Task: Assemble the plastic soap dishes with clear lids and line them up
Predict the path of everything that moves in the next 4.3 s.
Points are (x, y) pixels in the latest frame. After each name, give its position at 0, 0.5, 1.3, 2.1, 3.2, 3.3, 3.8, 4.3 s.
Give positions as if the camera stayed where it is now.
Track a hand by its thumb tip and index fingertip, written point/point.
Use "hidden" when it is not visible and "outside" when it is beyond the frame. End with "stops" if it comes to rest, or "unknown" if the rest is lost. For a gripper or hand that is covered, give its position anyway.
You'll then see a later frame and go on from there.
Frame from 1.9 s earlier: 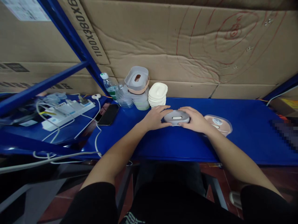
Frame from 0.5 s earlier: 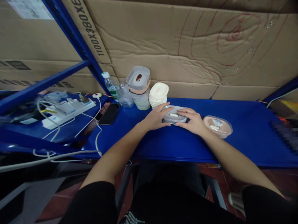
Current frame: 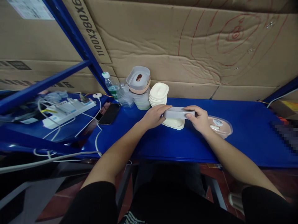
gray slotted soap dish tray: (178, 113) (184, 116) (132, 70) (138, 75) stops
cream soap dish base: (174, 123) (173, 122) (172, 120) (172, 120) (165, 88) (163, 88) (158, 90) (158, 89)
pink slotted soap dish tray: (219, 128) (219, 128) (219, 128) (219, 128) (219, 128) (219, 128) (219, 128) (208, 124)
clear lid with round sticker: (220, 125) (220, 125) (220, 125) (220, 125) (220, 125) (220, 125) (220, 125) (208, 121)
left hand: (163, 117)/(172, 107) (173, 129)/(178, 117) (134, 86)/(123, 78) (143, 91)/(130, 78) (163, 102)/(164, 97) (161, 100)/(162, 95) (160, 101)/(160, 91) (166, 111)/(167, 101)
right hand: (184, 114)/(183, 111) (204, 101)/(197, 108) (175, 124)/(173, 117) (178, 128)/(173, 118) (183, 114)/(192, 94) (182, 115)/(191, 94) (185, 119)/(186, 101) (196, 121)/(197, 110)

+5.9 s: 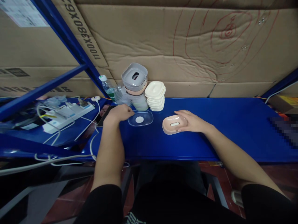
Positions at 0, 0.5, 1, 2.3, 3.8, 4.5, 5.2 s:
pink slotted soap dish tray: (175, 124) (174, 124) (175, 123) (173, 119) (170, 119) (147, 120) (144, 117)
cream soap dish base: hidden hidden hidden hidden (176, 130) (178, 121) (175, 118)
clear lid with round sticker: (141, 118) (137, 119) hidden (125, 118) stops
left hand: (134, 113)/(132, 116) (147, 116)/(147, 111) (141, 115)/(139, 114) (166, 129)/(167, 109) (164, 117)/(170, 117) (143, 119)/(141, 121) (174, 132)/(174, 114)
right hand: (177, 132)/(173, 112) (178, 135)/(172, 116) (178, 134)/(173, 115) (177, 131)/(174, 110) (180, 117)/(178, 108) (181, 124)/(181, 119) (178, 125)/(178, 121)

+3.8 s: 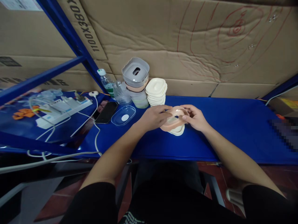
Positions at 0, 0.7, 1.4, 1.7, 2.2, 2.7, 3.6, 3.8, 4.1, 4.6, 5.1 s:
pink slotted soap dish tray: (175, 118) (148, 118) (146, 116) (146, 116) (146, 116) (146, 116) (145, 117) (144, 117) (152, 116) (169, 104) (176, 111)
cream soap dish base: (177, 129) (179, 121) (177, 117) (177, 117) (177, 118) (177, 117) (187, 113) (183, 115) (183, 115) (184, 120) (182, 126)
left hand: (165, 116)/(171, 116) (144, 117)/(141, 119) (175, 132)/(175, 114) (174, 131)/(173, 112) (170, 127)/(169, 109) (176, 134)/(173, 114) (160, 115)/(153, 113) (156, 119)/(146, 121) (156, 123)/(150, 126) (165, 110)/(160, 116) (162, 102)/(164, 112)
right hand: (182, 116)/(180, 107) (182, 124)/(181, 118) (179, 125)/(179, 120) (179, 122)/(178, 110) (180, 124)/(179, 111) (180, 124)/(179, 112) (190, 116)/(188, 109) (186, 119)/(185, 110) (183, 121)/(184, 110) (180, 126)/(187, 126) (188, 111)/(192, 98)

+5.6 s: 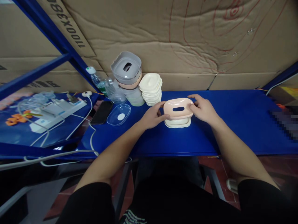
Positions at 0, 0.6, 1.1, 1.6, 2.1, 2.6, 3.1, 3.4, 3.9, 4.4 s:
pink slotted soap dish tray: (178, 109) (177, 115) (177, 117) stops
clear lid with round sticker: (119, 114) (119, 114) (119, 114) (119, 114) (119, 114) (130, 117) (158, 102) (172, 107) (176, 115) (176, 115)
left hand: (171, 116)/(168, 103) (170, 127)/(168, 107) (171, 128)/(169, 109) (170, 129)/(169, 111) (147, 118)/(144, 109) (139, 118)/(138, 115) (159, 113)/(151, 110) (171, 119)/(165, 115) (168, 126)/(167, 107) (169, 127)/(167, 109)
right hand: (189, 105)/(187, 100) (187, 112)/(186, 110) (186, 113)/(186, 112) (185, 113)/(185, 113) (183, 113)/(183, 112) (181, 113)/(182, 110) (175, 125)/(179, 93) (177, 123)/(183, 89) (184, 125)/(176, 100) (184, 126)/(174, 109)

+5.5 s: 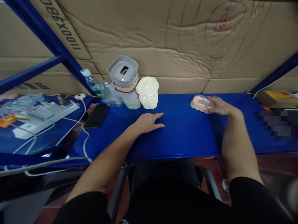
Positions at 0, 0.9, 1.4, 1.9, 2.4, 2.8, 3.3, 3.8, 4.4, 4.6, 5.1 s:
gray slotted soap dish tray: (123, 70) (123, 70) (123, 70) (123, 70) (123, 70) (123, 70) (123, 70) (121, 65) (118, 58) (162, 82) (172, 107)
cream soap dish base: (147, 85) (147, 85) (147, 85) (147, 86) (147, 87) (156, 87) (171, 117) stops
pink slotted soap dish tray: (201, 105) (231, 99) (239, 100) stops
clear lid with round sticker: (203, 103) (233, 98) (240, 98) stops
left hand: (163, 125)/(163, 113) (163, 126)/(163, 115) (163, 126)/(163, 115) (152, 104)/(146, 92) (148, 98)/(146, 93) (152, 106)/(151, 101) (158, 121)/(162, 118) unknown

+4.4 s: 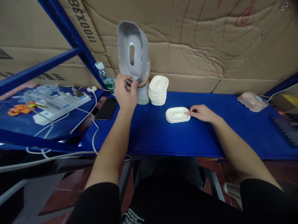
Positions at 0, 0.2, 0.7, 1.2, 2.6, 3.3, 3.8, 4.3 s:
gray slotted soap dish tray: (133, 52) (174, 79) (181, 105) (178, 113) stops
clear lid with round sticker: (122, 86) (122, 86) (122, 86) (122, 86) (120, 84) (121, 83) (117, 80) (99, 53)
left hand: (137, 82)/(132, 79) (159, 97)/(157, 96) (170, 104)/(171, 99) (170, 115)/(169, 115) (123, 86)/(117, 75) (129, 90)/(124, 77) (125, 87)/(116, 75) (101, 76)/(107, 76)
right hand: (186, 113)/(190, 114) (190, 106)/(190, 99) (191, 102)/(196, 112) (184, 109)/(193, 117) (184, 110)/(193, 117) stops

